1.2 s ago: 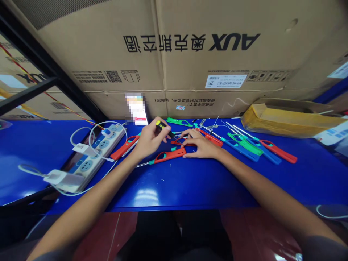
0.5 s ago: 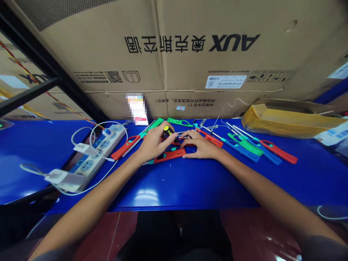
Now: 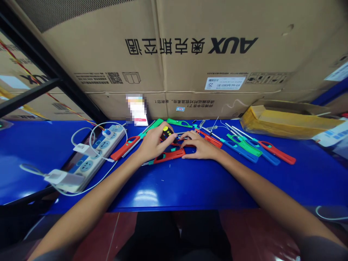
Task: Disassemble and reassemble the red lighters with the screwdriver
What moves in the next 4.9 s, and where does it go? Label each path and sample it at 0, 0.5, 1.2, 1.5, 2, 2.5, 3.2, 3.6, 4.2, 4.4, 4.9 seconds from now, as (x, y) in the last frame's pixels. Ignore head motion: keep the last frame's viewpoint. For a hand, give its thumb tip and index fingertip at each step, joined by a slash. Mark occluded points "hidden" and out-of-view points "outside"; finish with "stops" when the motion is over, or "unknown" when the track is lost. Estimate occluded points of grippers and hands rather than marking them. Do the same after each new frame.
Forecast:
black and yellow screwdriver: (169, 133) (176, 133) (183, 131) (183, 133) (184, 133) (181, 135) (183, 135) (184, 133) (184, 135) stops
left hand: (176, 134)/(173, 135) (183, 137)/(181, 133) (187, 135)/(192, 131) (192, 128)/(189, 135) (192, 131)/(195, 127) (188, 129)/(197, 126) (190, 131)/(194, 128) stops

